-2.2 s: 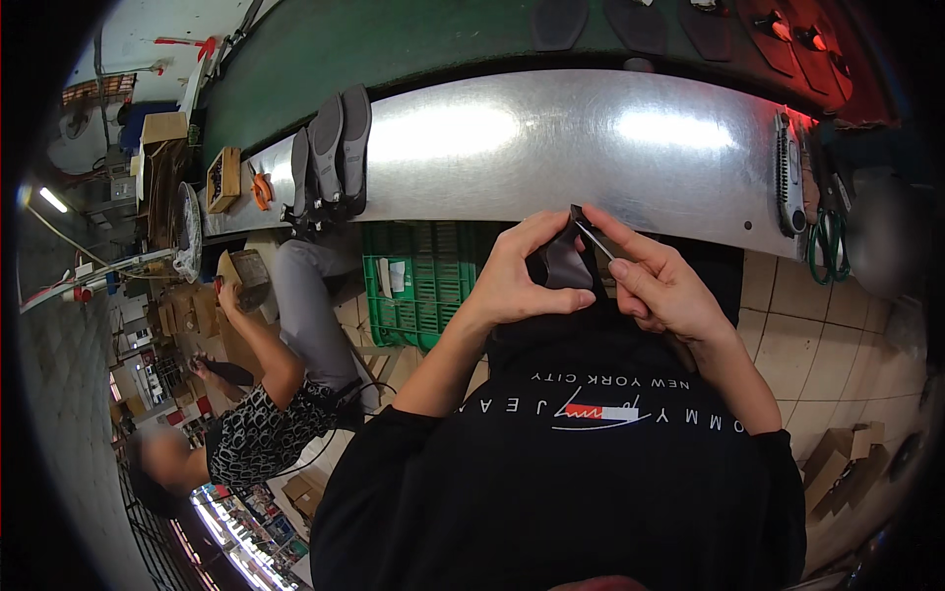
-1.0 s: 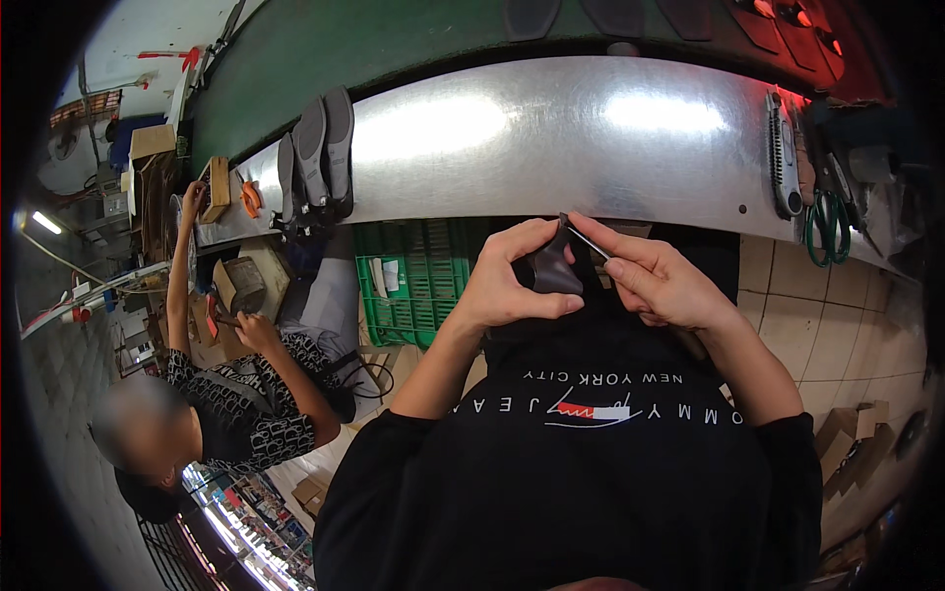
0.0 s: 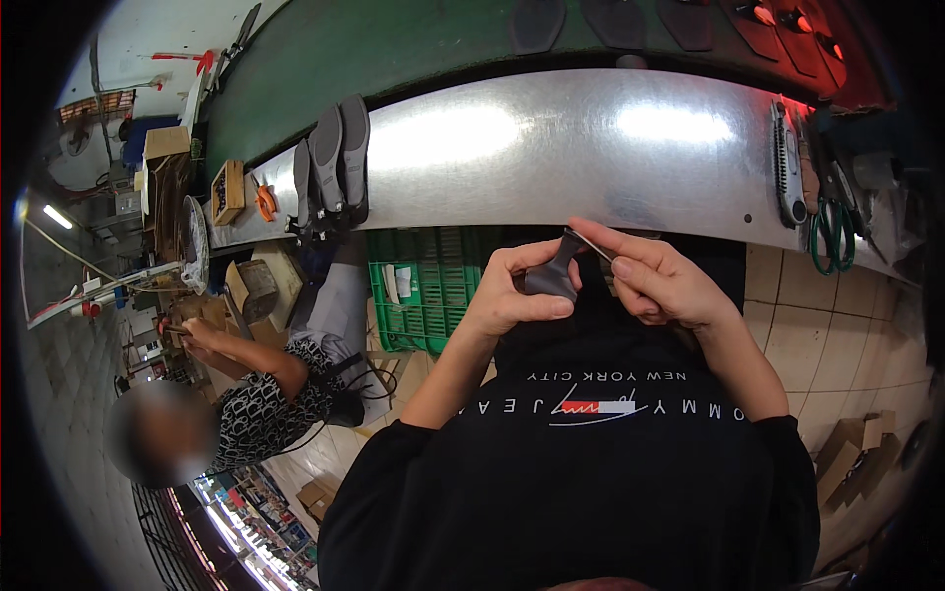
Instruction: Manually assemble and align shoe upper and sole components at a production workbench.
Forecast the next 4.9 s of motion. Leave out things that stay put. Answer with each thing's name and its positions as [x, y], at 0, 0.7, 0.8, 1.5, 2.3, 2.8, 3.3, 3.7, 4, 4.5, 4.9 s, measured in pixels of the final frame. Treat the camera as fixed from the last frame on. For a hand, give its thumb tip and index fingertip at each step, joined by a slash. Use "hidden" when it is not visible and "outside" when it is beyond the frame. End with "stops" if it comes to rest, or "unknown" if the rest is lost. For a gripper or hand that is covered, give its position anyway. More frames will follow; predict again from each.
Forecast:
black shoe sole with heel: [549, 275] [268, 142] [289, 162] [301, 174] stops
black shoe sole with heel: [539, 21] [539, 21] [539, 21] [531, 20] [669, 193] [628, 250] [620, 255] [621, 257] [626, 266] [630, 272] [637, 262]
wooden-handled metal awl: [610, 260] [689, 211] [687, 201] [741, 148] [773, 179] stops
left hand: [567, 312]/[574, 272] [254, 195]/[247, 196] [286, 206]/[272, 211] outside [603, 201]/[614, 169] [561, 242]/[565, 202] [566, 253]/[570, 214] [569, 258]/[576, 217] [572, 267]/[583, 220] [569, 277]/[593, 241] [574, 255]/[600, 211]
right hand: [616, 268]/[580, 227] [686, 191]/[680, 133] [688, 187]/[678, 136] [749, 147]/[742, 111] [719, 188]/[686, 129] [636, 287]/[643, 217] [636, 288]/[632, 235] [640, 290]/[632, 237] [640, 288]/[629, 237] [634, 291]/[630, 243] [635, 270]/[631, 236]

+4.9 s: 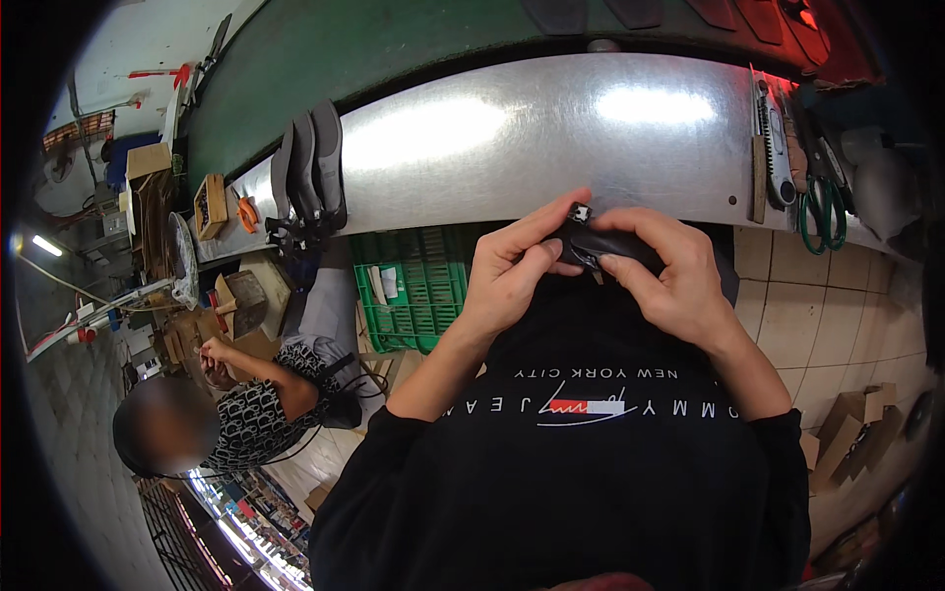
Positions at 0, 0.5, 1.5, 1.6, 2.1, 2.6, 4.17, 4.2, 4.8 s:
black shoe sole with heel: [617, 248] [610, 245] [604, 258] [598, 258] [589, 268] [589, 275] [577, 131] [582, 133] [604, 157]
wooden-handled metal awl: [758, 154] [758, 154] [758, 154] [758, 154] [758, 154] [758, 154] [569, 255] [568, 264] [598, 237]
left hand: [551, 244]/[575, 197] [558, 244]/[572, 203] [547, 216]/[567, 194] [552, 224]/[575, 212] [559, 242]/[586, 241] [569, 249]/[576, 247] [515, 189]/[534, 191] [515, 189]/[535, 192] [513, 196]/[544, 205]
right hand: [614, 257]/[607, 222] [605, 274]/[594, 251] [604, 265]/[606, 245] [611, 263]/[617, 247] [607, 266]/[620, 265] [597, 263]/[607, 255] [585, 264]/[572, 226] [582, 267]/[571, 224] [596, 242]/[579, 215]

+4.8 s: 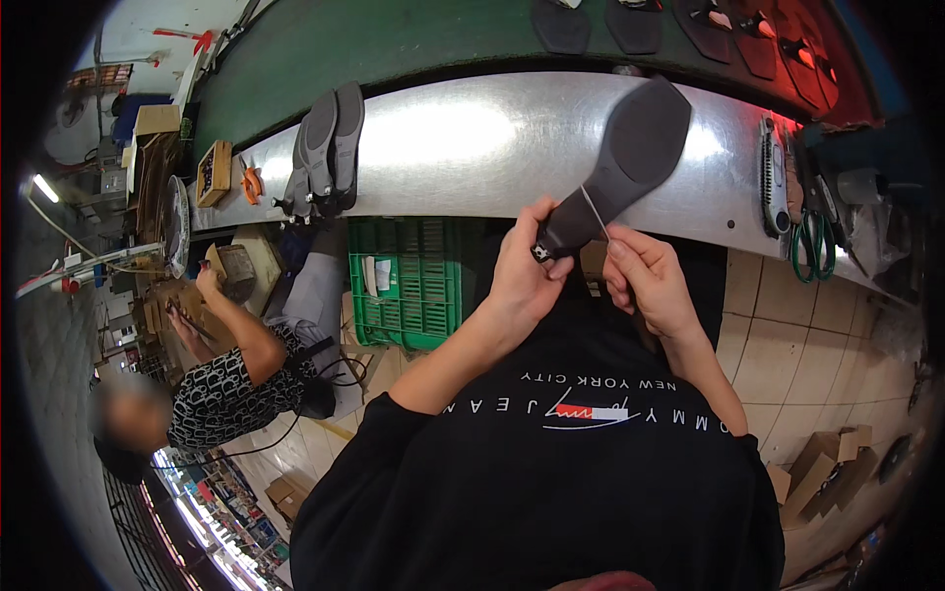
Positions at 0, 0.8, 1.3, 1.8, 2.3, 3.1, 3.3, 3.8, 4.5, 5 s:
black shoe sole with heel: [620, 174] [639, 212] [479, 132] [368, 86] [353, 141] stops
black shoe sole with heel: [561, 22] [561, 22] [561, 22] [561, 22] [561, 22] [550, 16] outside [691, 219] [622, 250] [615, 253]
wooden-handled metal awl: [613, 244] [579, 259] [572, 251] [610, 243] [699, 181] [742, 140] [754, 146] [751, 172] stops
left hand: [534, 197]/[562, 210] [467, 186]/[557, 216] [498, 166]/[525, 209] [316, 161]/[364, 143] [349, 188]/[319, 189] [561, 18]/[546, 7] [560, 5]/outside [610, 223]/[619, 193] [550, 220]/[565, 196] [568, 243]/[575, 202]
right hand: [608, 250]/[593, 224] [581, 266]/[585, 267] [575, 258]/[578, 262] [610, 249]/[610, 265] [707, 187]/[695, 166] [752, 164]/[752, 139] [765, 161]/[766, 132] [727, 200]/[720, 160] [636, 286]/[642, 225] [633, 288]/[634, 237]

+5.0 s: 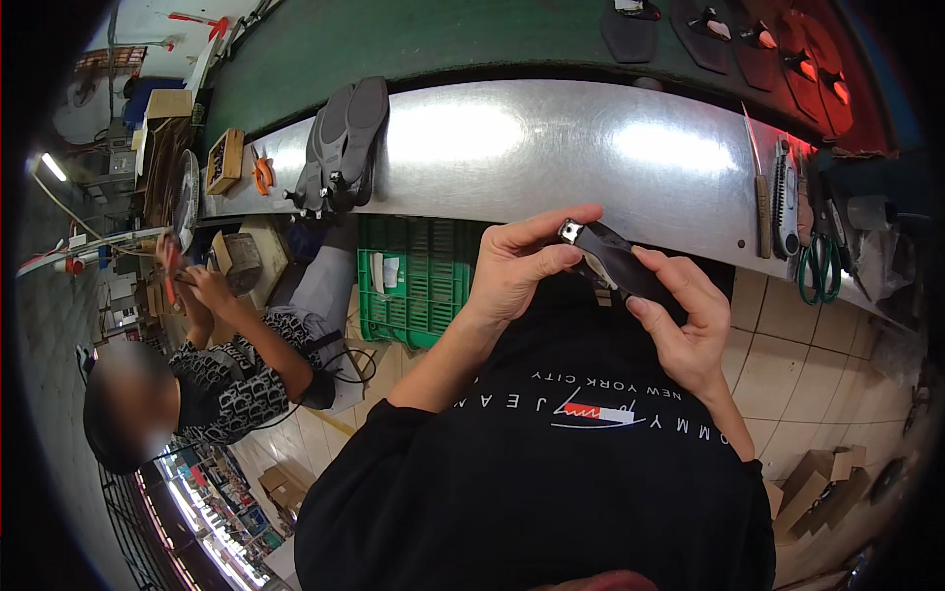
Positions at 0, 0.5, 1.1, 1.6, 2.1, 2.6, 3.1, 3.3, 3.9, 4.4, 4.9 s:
black shoe sole with heel: [620, 266] [619, 269] [624, 282] [625, 286] [629, 279] [614, 278] [615, 282] [614, 276] [606, 280] [601, 295] [608, 296]
left hand: [574, 254]/[583, 212] [570, 258]/[582, 219] [574, 276]/[588, 240] [564, 285]/[591, 256] [573, 270]/[603, 227] [579, 272]/[602, 237] [581, 268]/[601, 234] [577, 264]/[597, 232] [570, 255]/[600, 250] [576, 272]/[597, 272] [591, 272]/[600, 272]
right hand: [636, 302]/[641, 251] [633, 305]/[637, 255] [632, 307]/[632, 258] [628, 307]/[631, 264] [627, 292]/[627, 265] [617, 307]/[616, 286] [611, 303]/[620, 288] [611, 301]/[617, 285] [619, 290]/[635, 277] [617, 292]/[632, 293] [618, 285]/[626, 281]

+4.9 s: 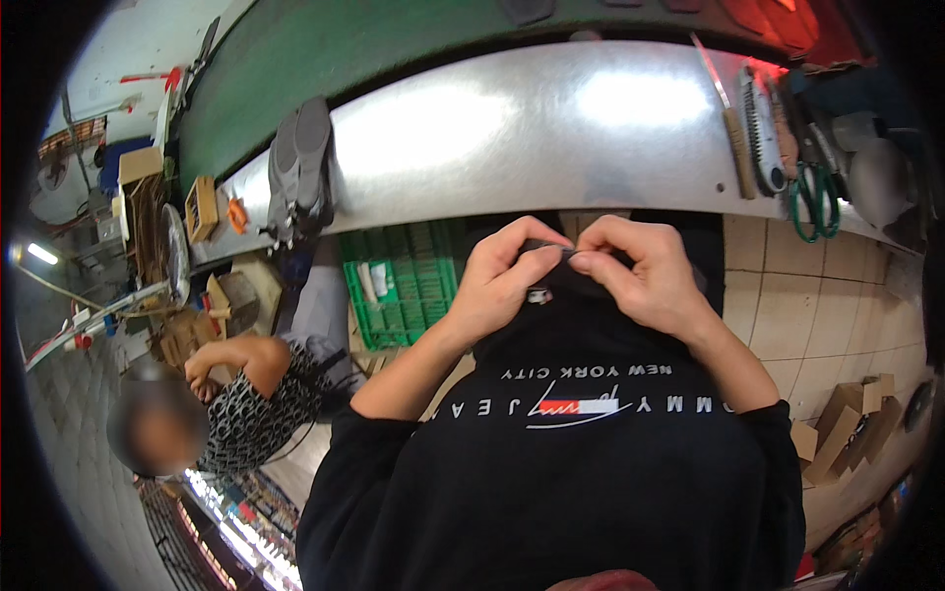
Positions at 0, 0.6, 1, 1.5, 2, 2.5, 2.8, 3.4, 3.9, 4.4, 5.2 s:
black shoe sole with heel: [573, 272] [535, 126] [604, 91] [505, 94] [505, 184] [594, 127] [610, 65] [321, 57] [277, 168] stops
black shoe sole with heel: [527, 9] [527, 9] [527, 9] [527, 9] [527, 9] [527, 9] [527, 9] [527, 9] [527, 9] outside [584, 99]
wooden-handled metal awl: [732, 124] [719, 118] [569, 207] [525, 243] [510, 299] [633, 215] [572, 142] [582, 113] [685, 79] [705, 97] [725, 121]
left hand: [552, 250]/[562, 247] [471, 167]/[481, 163] [514, 141]/[545, 159] [444, 195]/[477, 200] [369, 279]/[428, 260] [412, 163]/[509, 160] [427, 97]/[518, 101] [263, 157]/[292, 129] [275, 168]/[252, 169] outside [568, 75]/[566, 41]
right hand: [581, 259]/[590, 252] [716, 117]/[706, 91] [564, 217]/[570, 145] [525, 245]/[499, 188] [509, 315]/[487, 236] [616, 164]/[580, 145] [568, 144]/[560, 146] [577, 121]/[571, 132] [690, 95]/[676, 70] [712, 126]/[708, 82] [706, 120]/[699, 112]

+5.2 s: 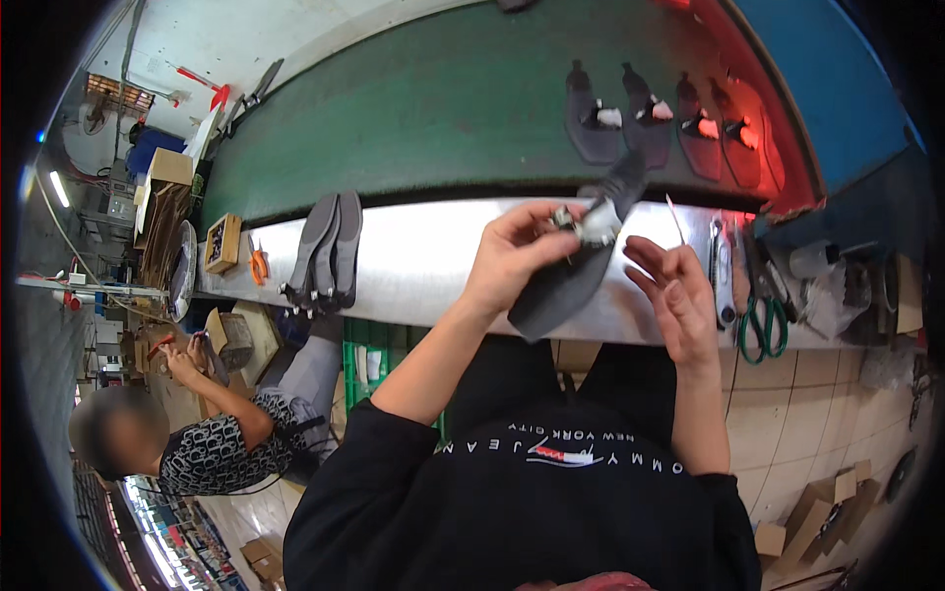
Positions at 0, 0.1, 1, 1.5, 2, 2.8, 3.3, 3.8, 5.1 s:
black shoe sole with heel: [579, 259] [593, 311] [567, 352] [560, 355] [562, 358] [568, 366] [572, 360] [568, 357] [556, 364]
left hand: [571, 240]/[574, 210] [565, 301]/[577, 275] [518, 343]/[525, 310] [520, 347]/[528, 315] [522, 350]/[530, 319] [522, 367]/[542, 337] [525, 349]/[553, 318] [538, 352]/[554, 320] [536, 334]/[558, 342]
right hand: [665, 283]/[663, 273] [645, 293]/[636, 269] [577, 383]/[580, 336] [573, 380]/[572, 336] [574, 380]/[571, 337] [573, 380]/[569, 342] [575, 366]/[571, 344] [572, 370]/[566, 357] [569, 366]/[580, 365]

